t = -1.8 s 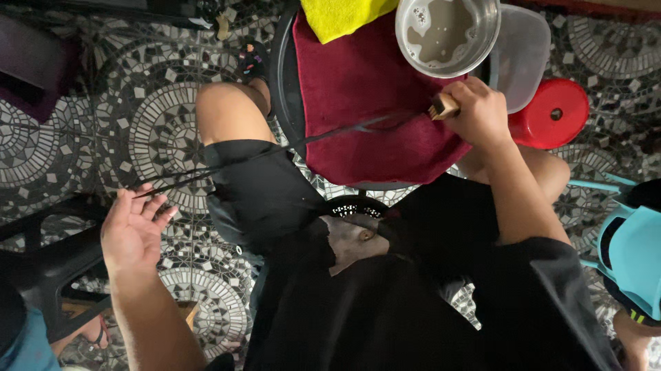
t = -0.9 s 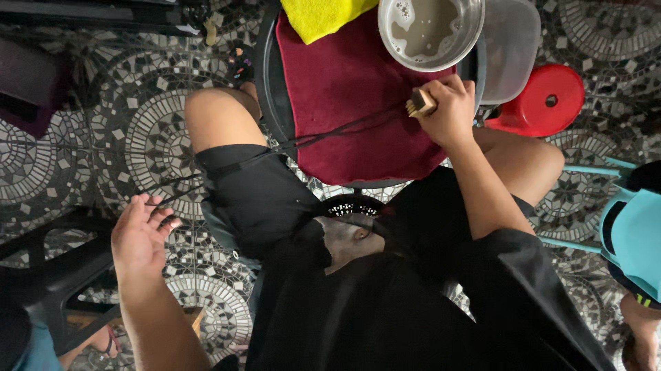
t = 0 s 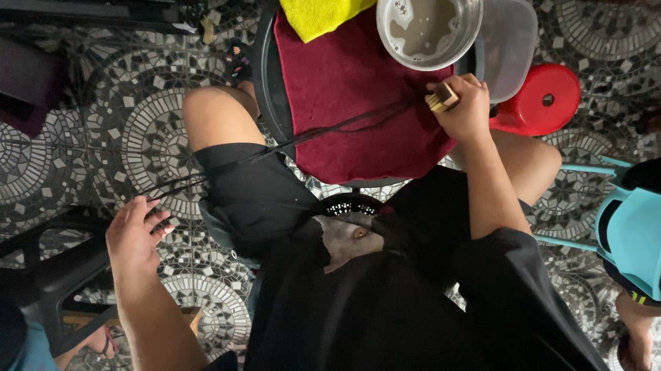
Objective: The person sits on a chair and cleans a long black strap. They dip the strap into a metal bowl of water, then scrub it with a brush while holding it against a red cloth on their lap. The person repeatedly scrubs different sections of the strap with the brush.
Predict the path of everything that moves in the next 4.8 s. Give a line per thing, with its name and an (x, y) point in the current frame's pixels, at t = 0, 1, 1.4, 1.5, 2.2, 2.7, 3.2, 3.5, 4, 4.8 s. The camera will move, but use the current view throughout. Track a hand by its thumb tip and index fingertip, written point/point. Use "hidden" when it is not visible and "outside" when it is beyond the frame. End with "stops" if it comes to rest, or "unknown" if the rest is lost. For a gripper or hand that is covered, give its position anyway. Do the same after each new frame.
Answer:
long black strap: (293, 141) (282, 145) (275, 154) (273, 156) (280, 143) (296, 131) (365, 113) (367, 111) (375, 110) (340, 120)
wooden scrub brush: (442, 98) (444, 106) (442, 111) (437, 114) (451, 90) (406, 112) (329, 118) (326, 115) (336, 114) (375, 106)
left hand: (140, 200)/(144, 198) (105, 202)/(113, 202) (53, 212)/(60, 219) (53, 217)/(57, 221) (111, 205)/(116, 204) (165, 176)/(140, 166) (315, 136)/(315, 135) (315, 134)/(315, 127) (313, 128)/(311, 123) (320, 132)/(314, 130)
right hand: (427, 98)/(430, 90) (432, 102)/(441, 96) (425, 112)/(432, 111) (414, 115)/(422, 111) (427, 101)/(447, 93) (409, 109)/(409, 106) (322, 133)/(338, 100) (321, 132)/(334, 101) (329, 126)/(343, 97) (366, 119)/(380, 93)

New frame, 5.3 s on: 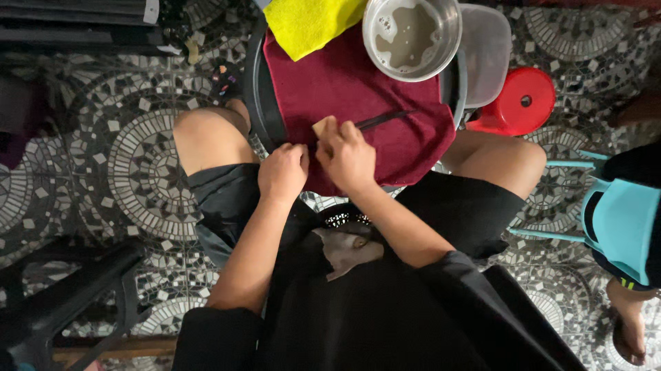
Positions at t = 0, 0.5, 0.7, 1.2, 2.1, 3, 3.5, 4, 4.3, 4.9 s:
long black strap: (366, 125) (337, 138) (318, 146) (328, 141) (322, 144) (324, 146) (359, 136) (336, 144) (358, 139) (338, 146)
wooden scrub brush: (325, 131) (399, 113) (342, 131) (365, 124) (352, 130) (360, 129) (305, 138) (395, 126) (303, 138) (404, 132)
left hand: (306, 153)/(302, 158) (305, 149)/(304, 157) (302, 153)/(301, 156) (297, 152)/(295, 158) stops
right hand: (322, 147)/(330, 120) (389, 124)/(403, 103) (338, 142)/(345, 119) (359, 138)/(369, 127) (346, 144)/(354, 137) (356, 143)/(365, 135) (305, 154)/(307, 131) (383, 138)/(397, 132) (304, 154)/(311, 135) (396, 139)/(409, 124)

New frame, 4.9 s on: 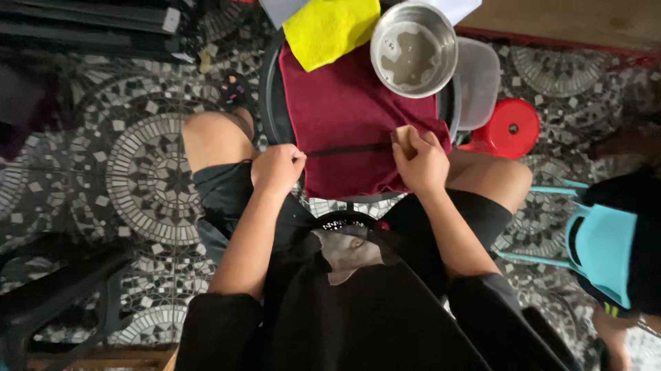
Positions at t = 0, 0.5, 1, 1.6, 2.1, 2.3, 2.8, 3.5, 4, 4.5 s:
long black strap: (343, 150) (344, 153) (369, 169) (480, 177) (411, 201) (378, 212) (301, 189) (333, 178) (351, 189) (344, 196)
wooden scrub brush: (405, 140) (436, 139) (459, 183) (645, 158) (555, 232) (431, 286) (472, 245) (446, 142) (432, 166) (428, 185)
left hand: (303, 156)/(300, 157) (317, 161)/(311, 167) (395, 184)/(395, 193) (345, 224)/(343, 240) (320, 230)/(338, 205) (339, 229)/(398, 202) (186, 160)/(248, 158) (284, 166)/(295, 176) (316, 183)/(296, 189) (307, 186)/(293, 192)
right hand: (397, 147)/(410, 133) (446, 135)/(439, 125) (483, 163)/(451, 166) outside/(658, 110) (578, 253)/(548, 203) (455, 260)/(395, 276) (482, 226)/(436, 227) (454, 138)/(444, 129) (432, 154)/(437, 158) (428, 167)/(433, 180)

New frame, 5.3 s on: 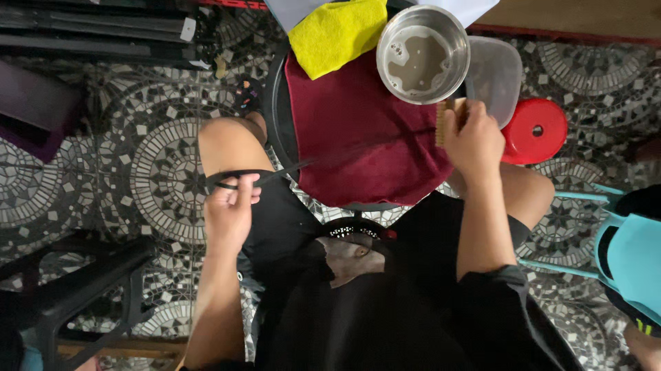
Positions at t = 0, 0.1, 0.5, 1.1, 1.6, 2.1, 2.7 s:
long black strap: (320, 158) (320, 157) (323, 156) (351, 144) (338, 148) (365, 138) (356, 144)
wooden scrub brush: (448, 122) (437, 124) (432, 122) (295, 158) (295, 164) (322, 152) (311, 155)
left hand: (247, 177)/(256, 179) (256, 183)/(259, 181) (257, 193)/(257, 190) (229, 204)/(230, 203) (221, 208)/(181, 208) (298, 178)/(292, 164) (293, 174)/(290, 171)
right hand: (447, 115)/(468, 114) (437, 117)/(455, 116) (430, 124)/(456, 113) (296, 175)/(303, 145) (293, 179)/(299, 151) (314, 163)/(327, 138) (307, 170)/(317, 145)

